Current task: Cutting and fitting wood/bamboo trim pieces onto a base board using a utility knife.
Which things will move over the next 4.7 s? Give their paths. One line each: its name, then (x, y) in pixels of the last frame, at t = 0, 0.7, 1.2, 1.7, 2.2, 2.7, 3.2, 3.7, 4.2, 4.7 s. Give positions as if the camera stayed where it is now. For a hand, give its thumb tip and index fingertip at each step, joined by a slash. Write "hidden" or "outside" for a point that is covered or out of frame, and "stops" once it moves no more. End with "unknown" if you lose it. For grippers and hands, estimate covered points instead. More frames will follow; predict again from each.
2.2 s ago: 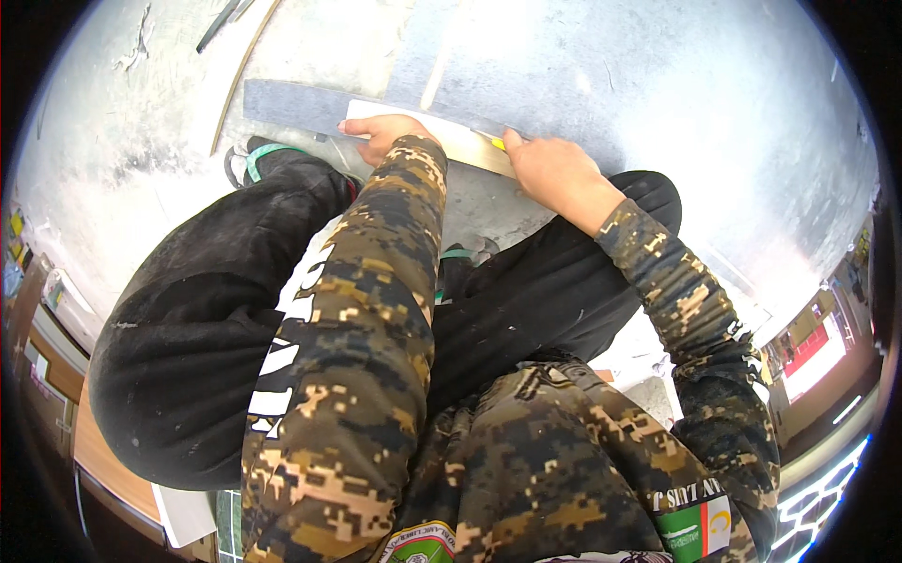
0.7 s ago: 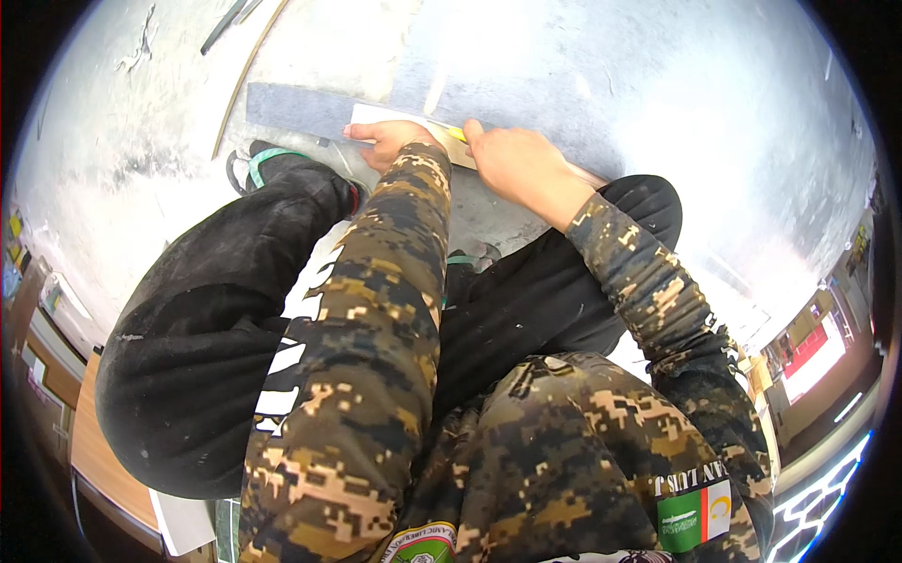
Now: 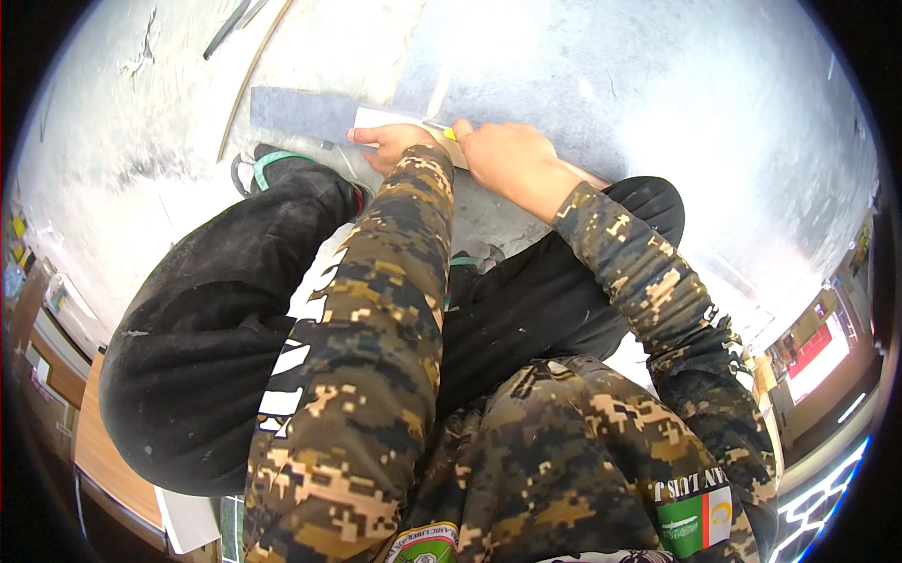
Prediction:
yellow utility knife: (450, 134) (525, 157) (525, 161) (468, 153) (473, 146) (474, 145) (473, 143) (472, 143) (471, 142) (486, 129)
light wood trim plank: (459, 152) (485, 154) (482, 155) (461, 149) (478, 157) (482, 157) (484, 157) (486, 157) stops
right hand: (477, 148)/(473, 135) (551, 174)/(544, 157) (532, 177)/(523, 139) (466, 142)/(455, 127) (462, 130)/(456, 138) (465, 130)/(457, 138) (461, 130)/(453, 138) (465, 129)/(455, 139) (464, 128)/(459, 139) (470, 110)/(471, 116)

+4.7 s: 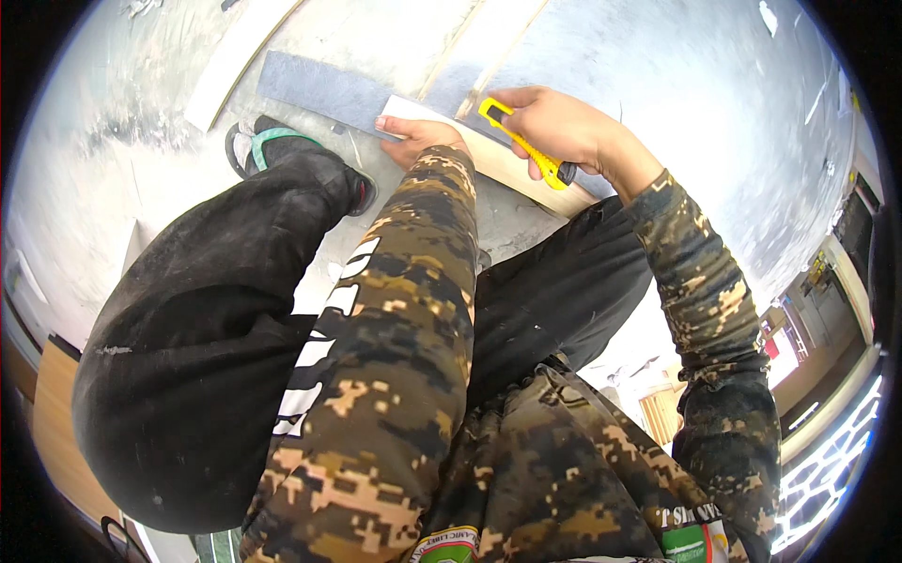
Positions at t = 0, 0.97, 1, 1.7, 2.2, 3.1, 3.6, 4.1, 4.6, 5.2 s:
yellow utility knife: (517, 139) (473, 93) (469, 93) (470, 77) (513, 102) (573, 59) (497, 66) hidden hidden hidden
light wood trim plank: (500, 163) (497, 158) (495, 159) (488, 174) (500, 166) (491, 176) (502, 204) (572, 200) hidden hidden
thin gray laminate offcut: hidden hidden hidden hidden hidden (508, 62) (515, 126) outside stops
left hand: (374, 125)/(389, 145) (399, 85)/(387, 133) (402, 84)/(388, 132) (394, 128)/(375, 171) (439, 118)/(397, 143) (402, 128)/(401, 132) (420, 154)/(382, 179) (415, 197)/(388, 242) (338, 53)/(363, 88) (395, 259)/(407, 216)
right hand: (508, 118)/(501, 124) (464, 109)/(469, 96) (461, 108)/(466, 95) (462, 103)/(467, 93) (489, 123)/(488, 117) (549, 91)/(552, 83) (499, 96)/(513, 84) unknown

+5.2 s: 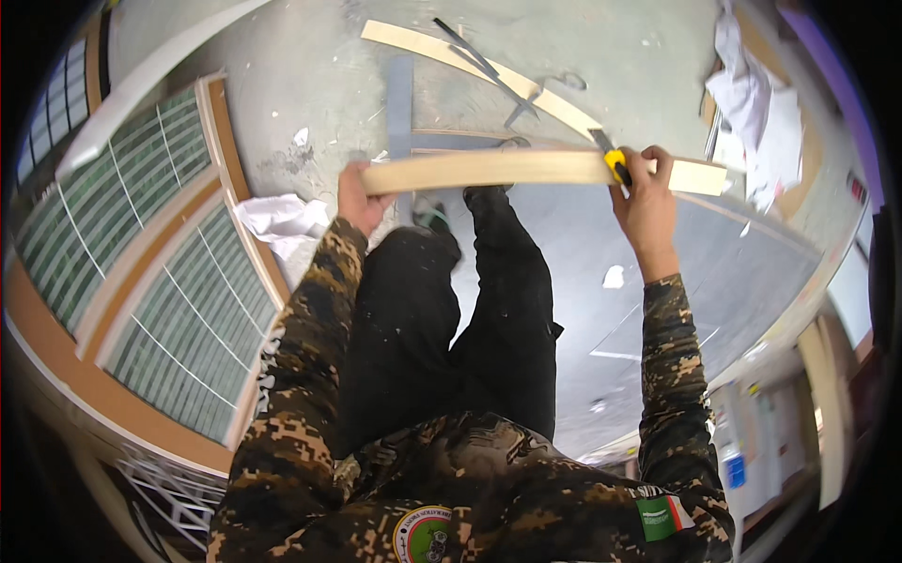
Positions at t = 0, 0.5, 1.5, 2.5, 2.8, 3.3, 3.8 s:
yellow utility knife: (616, 163) (494, 158) (435, 132) (441, 133) (433, 116) (427, 67) (427, 63)
light wood trim plank: (543, 167) (473, 201) (440, 169) (447, 171) (438, 173) stops
left hand: (366, 168)/(374, 165) (436, 289)/(406, 292) (451, 250)/(432, 246) (412, 210)/(407, 210) (447, 216)/(427, 211) stops
right hand: (621, 183)/(625, 151) (508, 167)/(482, 149) (446, 135)/(425, 130) (452, 135)/(431, 133) (442, 125)/(419, 117) (432, 85)/(430, 61) (431, 82)/(435, 56)

